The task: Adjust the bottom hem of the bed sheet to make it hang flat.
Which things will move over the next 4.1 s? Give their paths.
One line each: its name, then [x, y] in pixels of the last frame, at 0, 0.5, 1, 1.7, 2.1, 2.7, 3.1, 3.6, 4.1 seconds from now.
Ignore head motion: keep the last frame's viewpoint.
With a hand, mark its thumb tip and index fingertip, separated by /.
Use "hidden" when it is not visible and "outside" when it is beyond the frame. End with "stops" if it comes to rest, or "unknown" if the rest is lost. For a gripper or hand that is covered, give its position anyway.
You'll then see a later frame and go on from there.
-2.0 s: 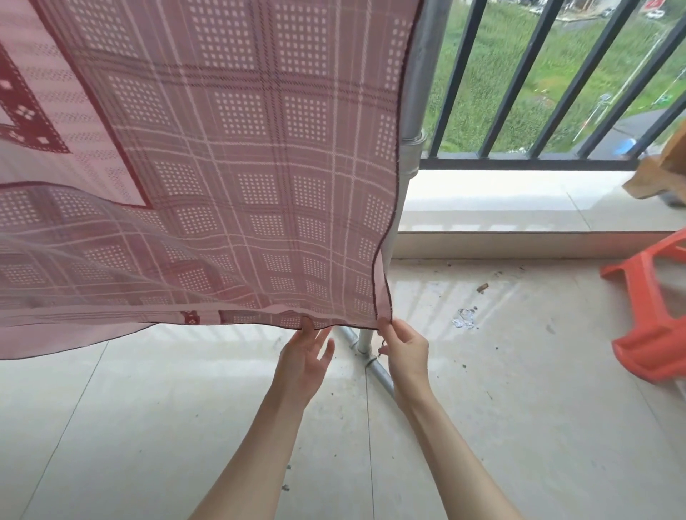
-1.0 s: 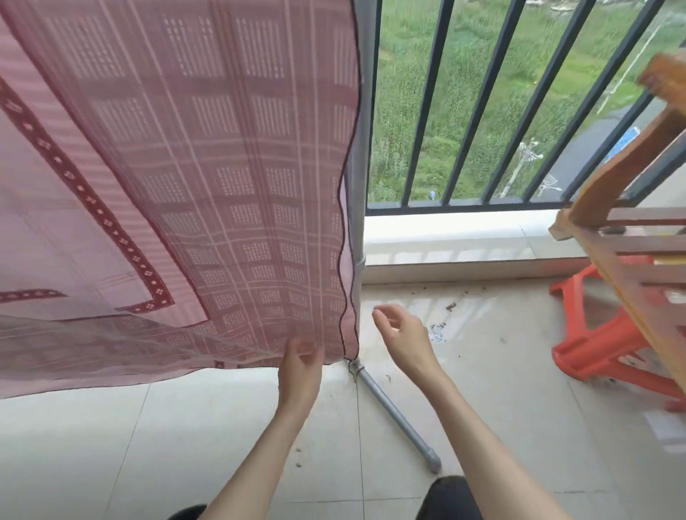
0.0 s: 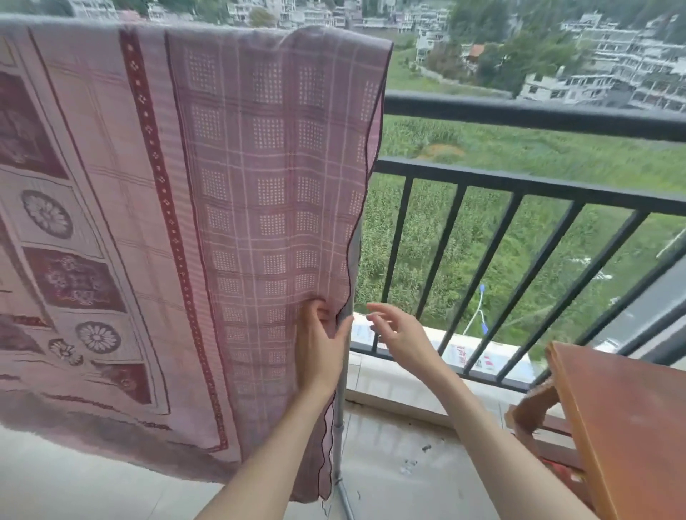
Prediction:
pink patterned bed sheet: [171, 236] [179, 211] [192, 240] [183, 247] [201, 265] [218, 270] [228, 298] [226, 324] [251, 361]
left hand: [351, 312]/[331, 304] [347, 293]/[330, 281] [330, 304]/[335, 299] [324, 325]/[329, 330] [337, 343]/[342, 347] [361, 366]/[367, 367] [351, 367]/[338, 372] [317, 398]/[317, 402] [329, 441]/[316, 445]
right hand: [372, 313]/[362, 303] [342, 276]/[325, 284] [373, 229]/[388, 244] [338, 311]/[352, 320] [362, 328]/[377, 338] [373, 333]/[371, 340] [368, 376]/[359, 368] [364, 393]/[360, 401] [359, 431]/[362, 438]

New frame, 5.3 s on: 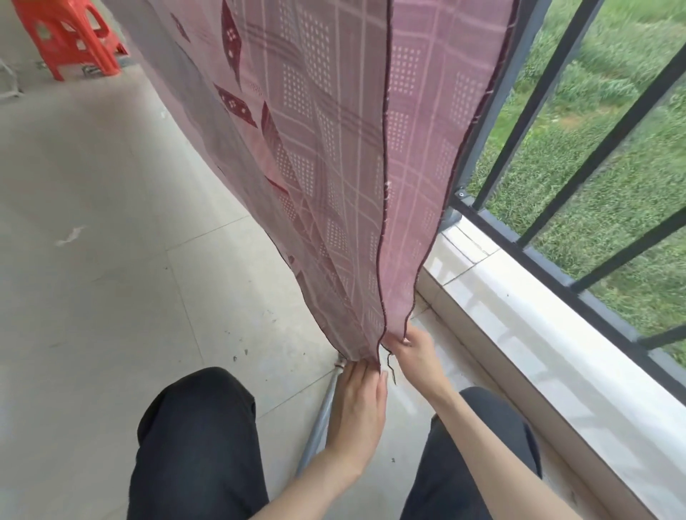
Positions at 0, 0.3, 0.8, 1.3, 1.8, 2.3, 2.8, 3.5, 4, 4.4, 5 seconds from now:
pink patterned bed sheet: [322, 139] [321, 133] [296, 144] [312, 148] [288, 148] [320, 149] [312, 135] outside outside outside outside
left hand: [379, 371]/[382, 377] [366, 346]/[368, 354] [304, 376]/[307, 386] [360, 355]/[365, 365] [341, 363]/[346, 372] [366, 368]/[368, 381] [359, 356]/[359, 367] unknown
right hand: [382, 334]/[384, 346] [386, 341]/[381, 348] [414, 331]/[407, 349] [380, 357]/[369, 361] [384, 354]/[367, 348] [393, 334]/[389, 342] [379, 358]/[373, 338] outside unknown

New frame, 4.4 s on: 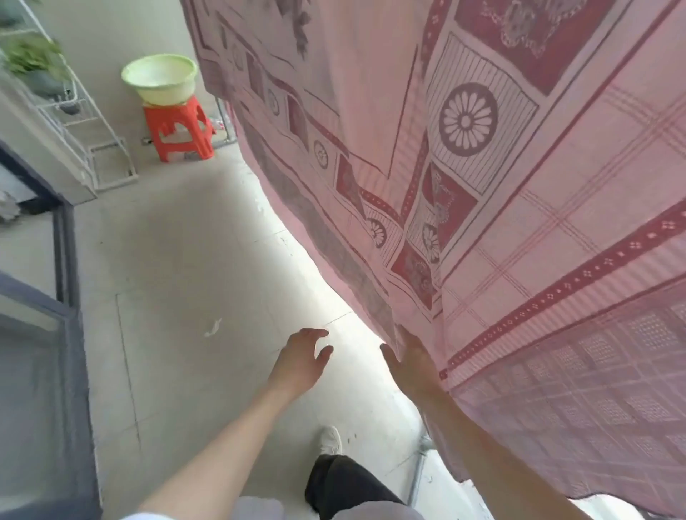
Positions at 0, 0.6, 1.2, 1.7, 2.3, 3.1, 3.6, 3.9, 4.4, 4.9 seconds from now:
pink patterned bed sheet: [461, 193] [487, 212] [490, 233] [477, 230] [456, 248] [456, 248] [470, 253] [476, 266] [479, 269] [474, 265]
left hand: [329, 345]/[326, 332] [379, 219]/[375, 223] [382, 202]/[371, 209] [342, 226]/[333, 232] [302, 262]/[306, 259] [320, 239]/[326, 252] [327, 237]/[326, 238] [332, 242]/[330, 244] [333, 248]/[333, 249] [329, 251]/[332, 247]
right hand: [378, 343]/[396, 323] [421, 295]/[456, 305] [446, 296]/[443, 306] [418, 315]/[420, 315] [362, 311]/[373, 324] [367, 302]/[364, 303] [378, 304]/[376, 303] [381, 313]/[379, 312] [379, 316]/[382, 318] [376, 314]/[377, 314]

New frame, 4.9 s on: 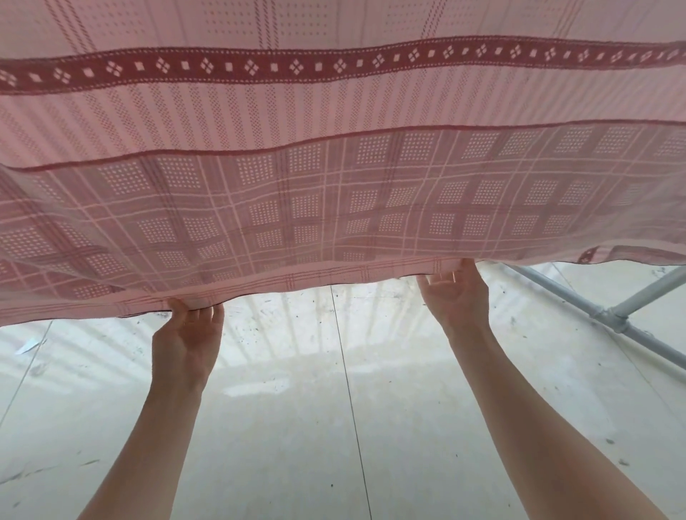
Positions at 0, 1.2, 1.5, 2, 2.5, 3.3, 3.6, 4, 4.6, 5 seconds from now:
pink patterned bed sheet: [343, 139] [124, 108] [124, 108] [124, 108] [124, 108] [124, 108] hidden hidden hidden hidden

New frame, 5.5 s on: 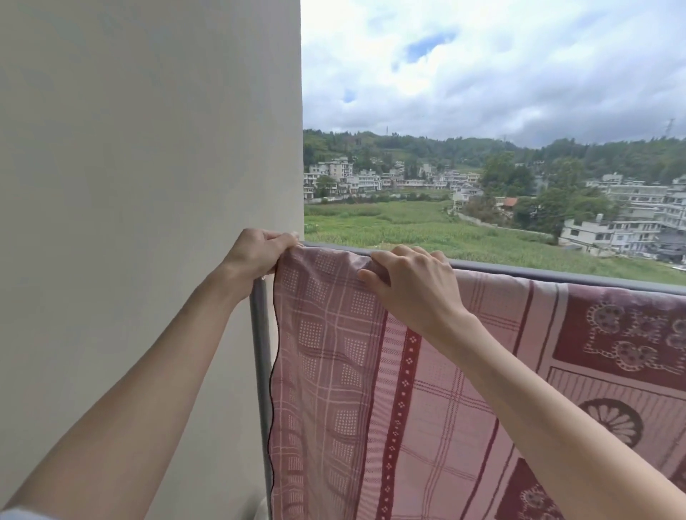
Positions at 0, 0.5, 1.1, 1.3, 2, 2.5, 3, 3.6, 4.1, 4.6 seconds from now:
pink patterned bed sheet: [461, 402] [438, 408] [426, 398] [437, 398] [427, 388] [453, 399] [426, 426] [426, 426] outside outside
left hand: [298, 234]/[302, 253] [283, 245]/[284, 272] [239, 259]/[253, 271] [272, 247]/[276, 270] [253, 221]/[258, 242] [283, 346]/[277, 334] outside outside outside outside
right hand: [361, 266]/[372, 261] [336, 267]/[338, 260] [311, 279]/[316, 286] [328, 262]/[339, 261] [333, 239]/[342, 262] [327, 374]/[322, 340] outside outside outside outside

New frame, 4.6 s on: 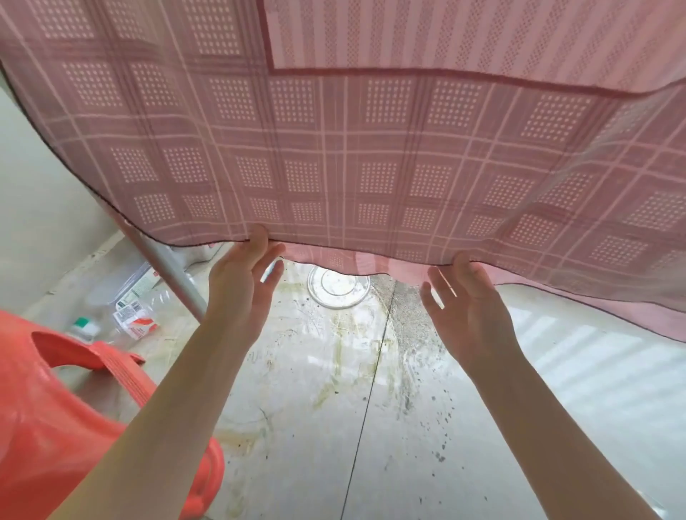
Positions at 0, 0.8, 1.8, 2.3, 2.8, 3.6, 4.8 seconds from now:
pink patterned bed sheet: [359, 134] [375, 130] [556, 139] [673, 156] [521, 158] stops
left hand: [269, 227]/[269, 232] [291, 254]/[290, 246] [514, 307]/[511, 310] [544, 290]/[530, 279] [525, 305]/[526, 305] unknown
right hand: [454, 252]/[461, 270] [439, 259]/[437, 249] outside/[681, 329] outside outside unknown

